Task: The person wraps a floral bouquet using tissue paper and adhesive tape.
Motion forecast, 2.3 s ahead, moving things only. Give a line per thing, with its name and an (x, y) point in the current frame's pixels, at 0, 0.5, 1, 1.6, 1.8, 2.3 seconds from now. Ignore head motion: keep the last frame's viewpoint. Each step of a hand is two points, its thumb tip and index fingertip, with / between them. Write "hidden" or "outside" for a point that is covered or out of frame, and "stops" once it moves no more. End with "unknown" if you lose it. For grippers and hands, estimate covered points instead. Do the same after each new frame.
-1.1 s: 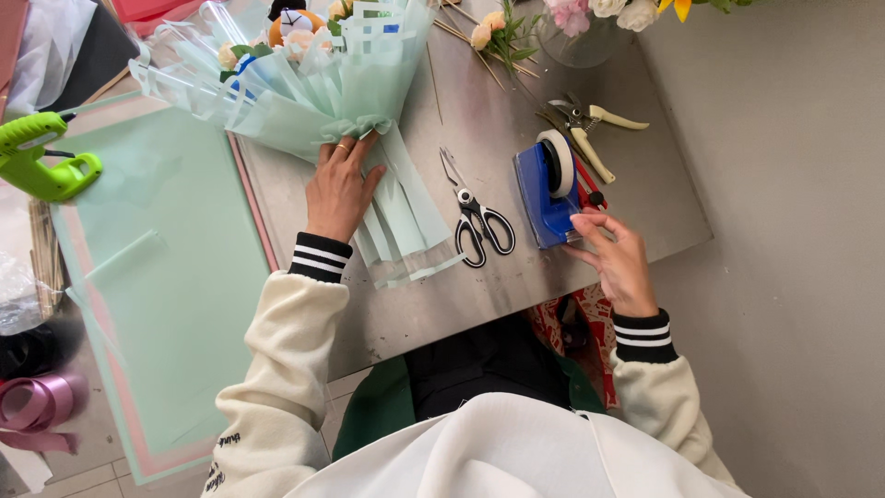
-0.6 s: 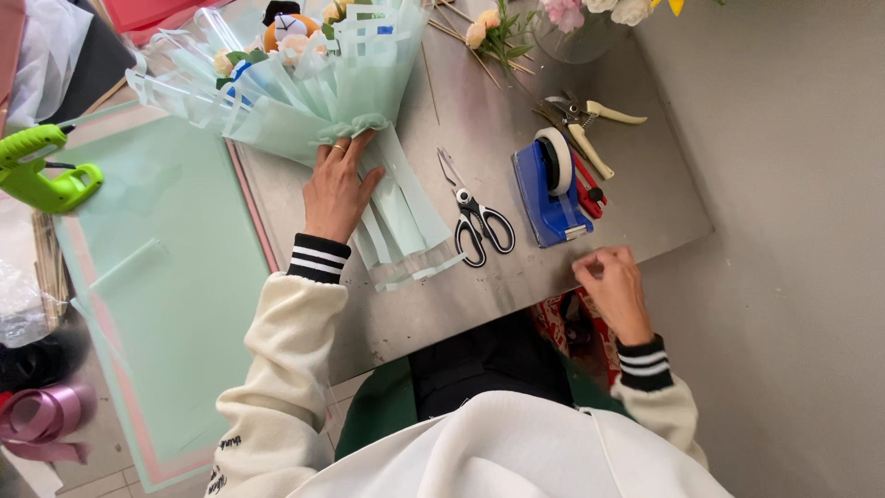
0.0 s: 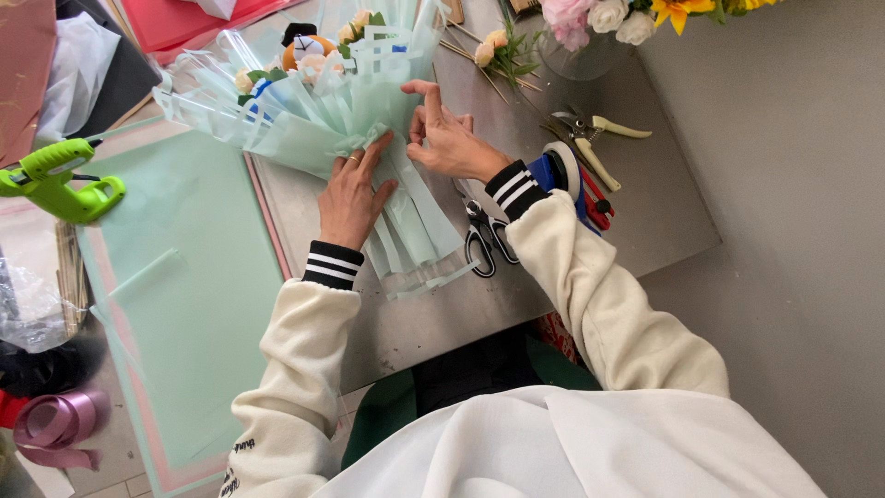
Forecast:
strip of clear adhesive tape: (411, 113) (395, 120) (397, 140) stops
right hand: (413, 150)/(404, 96) (401, 144)/(400, 103) (399, 141)/(421, 115) (413, 142)/(429, 119) (416, 141)/(431, 122) (413, 145)/(431, 127)

